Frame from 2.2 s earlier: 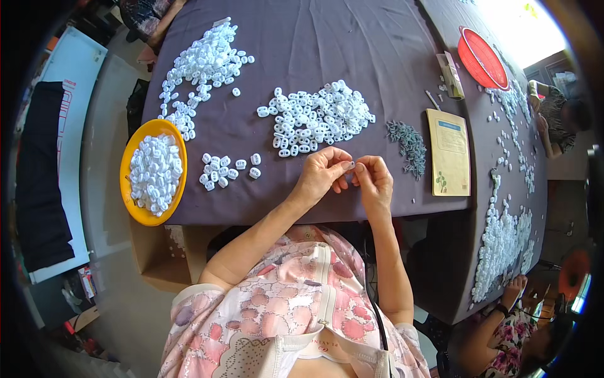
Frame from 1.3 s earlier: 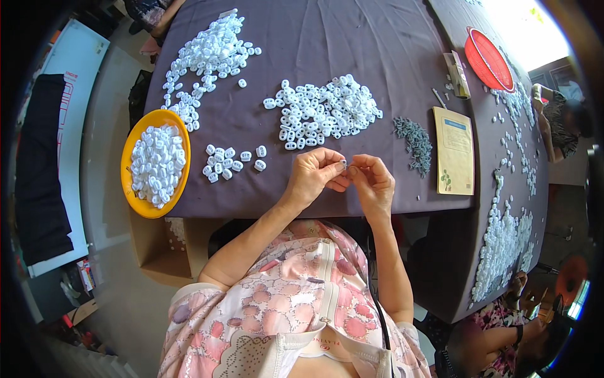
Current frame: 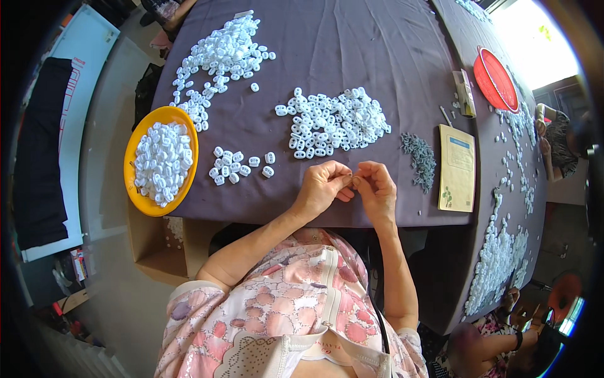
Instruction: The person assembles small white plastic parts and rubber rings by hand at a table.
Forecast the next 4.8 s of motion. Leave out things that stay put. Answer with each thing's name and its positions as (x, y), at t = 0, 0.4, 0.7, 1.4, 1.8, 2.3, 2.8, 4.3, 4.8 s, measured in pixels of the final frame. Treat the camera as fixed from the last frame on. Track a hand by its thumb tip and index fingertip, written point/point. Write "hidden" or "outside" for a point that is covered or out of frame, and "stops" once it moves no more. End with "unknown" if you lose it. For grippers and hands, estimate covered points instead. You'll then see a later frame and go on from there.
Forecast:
white oval plastic shell: hidden hidden hidden hidden (343, 159) (347, 164) (349, 166) stops
small white plastic insert: (352, 175) (340, 165) (339, 168) (316, 165) (328, 165) (338, 168) (338, 169) hidden hidden
left hand: (349, 175)/(351, 176) (337, 163)/(340, 163) (336, 165)/(339, 167) (314, 165)/(316, 164) (327, 164)/(326, 165) (336, 166)/(336, 167) (335, 167)/(335, 167) (346, 170)/(344, 172) (347, 170)/(348, 170)
right hand: (356, 179)/(358, 168) (346, 172)/(347, 163) (345, 170)/(343, 167) (335, 130)/(337, 125) (344, 161)/(344, 152) (352, 166)/(350, 160) (350, 169)/(350, 159) stops

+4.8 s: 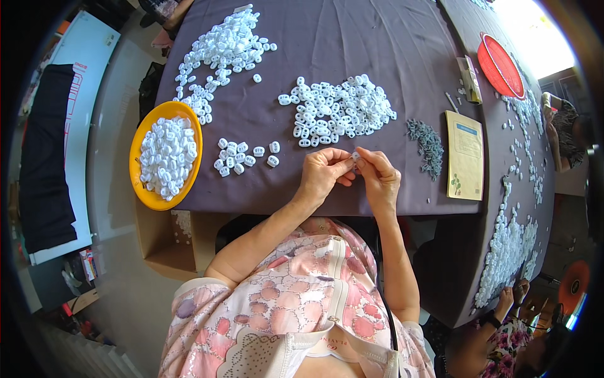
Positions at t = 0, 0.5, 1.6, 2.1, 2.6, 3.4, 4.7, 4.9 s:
left hand: (352, 158)/(353, 158) (353, 158)/(357, 158) (355, 155)/(358, 163) (350, 158)/(353, 164) (347, 158)/(349, 165) (272, 157)/(271, 161) (370, 133)/(367, 130) (370, 135)/(368, 132)
right hand: (358, 161)/(358, 150) (359, 168)/(360, 147) (355, 168)/(356, 152) (354, 169)/(353, 155) (352, 169)/(353, 159) (410, 131)/(411, 131) (400, 156)/(400, 151) (399, 156)/(398, 151)

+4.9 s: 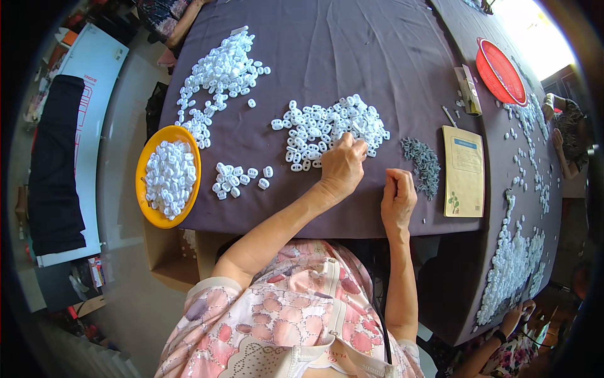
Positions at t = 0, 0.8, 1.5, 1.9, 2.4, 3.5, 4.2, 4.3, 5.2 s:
small white plastic insert: hidden (350, 174) (343, 186) (340, 187) (323, 183) (328, 174) (339, 182) stops
left hand: (363, 156)/(361, 154) (347, 177)/(354, 173) (339, 184)/(343, 181) (338, 186)/(341, 185) (322, 183)/(324, 181) (325, 173)/(326, 171) (335, 180)/(336, 179) (335, 180)/(337, 179) (340, 181)/(340, 183)
right hand: (392, 177)/(391, 172) (357, 179)/(356, 178) (349, 188)/(349, 182) (346, 193)/(346, 188) (337, 182)/(337, 174) (341, 183)/(341, 174) (348, 186)/(350, 177) stops

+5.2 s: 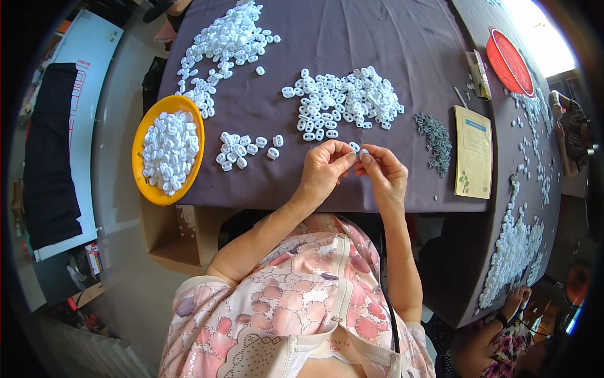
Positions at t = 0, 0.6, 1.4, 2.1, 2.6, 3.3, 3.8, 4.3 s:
right hand: (365, 155)/(362, 148) (363, 157)/(363, 147) (367, 162)/(368, 144) (362, 163)/(364, 144) (363, 164)/(363, 144) (360, 165)/(360, 146) (360, 165)/(358, 148) (356, 167)/(356, 154)

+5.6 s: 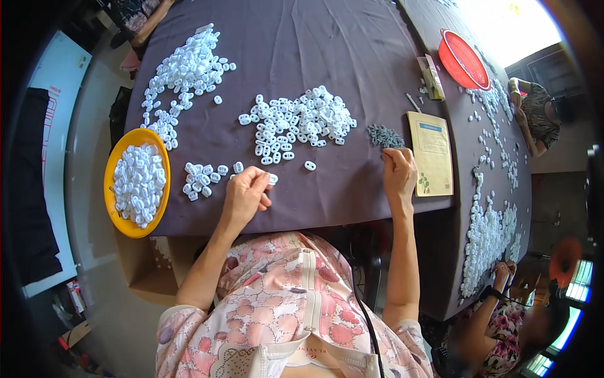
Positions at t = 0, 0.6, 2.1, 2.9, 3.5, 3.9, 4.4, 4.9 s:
white oval plastic shell: (272, 179) (224, 169) hidden hidden hidden hidden hidden hidden
small white plastic insert: hidden hidden (327, 152) (323, 174) (311, 182) (307, 176) (301, 173) (299, 171)
left hand: (268, 174)/(270, 183) (235, 175)/(227, 182) (325, 152)/(324, 151) (320, 173)/(323, 170) (310, 180)/(312, 179) (306, 175)/(308, 173) (299, 170)/(300, 168) (295, 169)/(298, 165)
right hand: (386, 155)/(386, 153) (377, 152)/(377, 150) (354, 169)/(352, 165) (326, 180)/(328, 176) (317, 186)/(320, 183) (311, 179)/(314, 174) (312, 176)/(311, 167) (323, 168)/(322, 162)

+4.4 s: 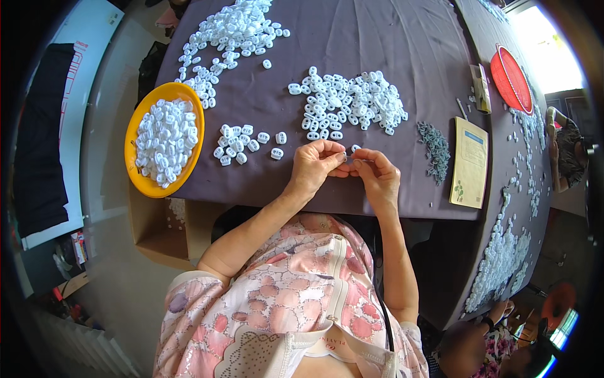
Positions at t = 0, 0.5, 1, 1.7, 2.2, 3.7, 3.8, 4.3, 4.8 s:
white oval plastic shell: (356, 148) (356, 148) (362, 149) (361, 159) (370, 159) (368, 155) (368, 157) (368, 162) (365, 162)
left hand: (343, 153)/(345, 150) (339, 151)/(343, 147) (342, 151)/(344, 149) (352, 152)/(355, 148) (353, 155)/(356, 153) (360, 150)/(363, 147) (362, 149)/(365, 147) (363, 152)/(366, 153) (361, 152)/(362, 153)
right hand: (356, 161)/(356, 152) (368, 156)/(368, 149) (366, 149)/(365, 142) (362, 162)/(360, 152) (372, 158)/(367, 149) (366, 163)/(370, 145) (366, 163)/(370, 145) (358, 163)/(365, 145) (358, 164)/(364, 147)

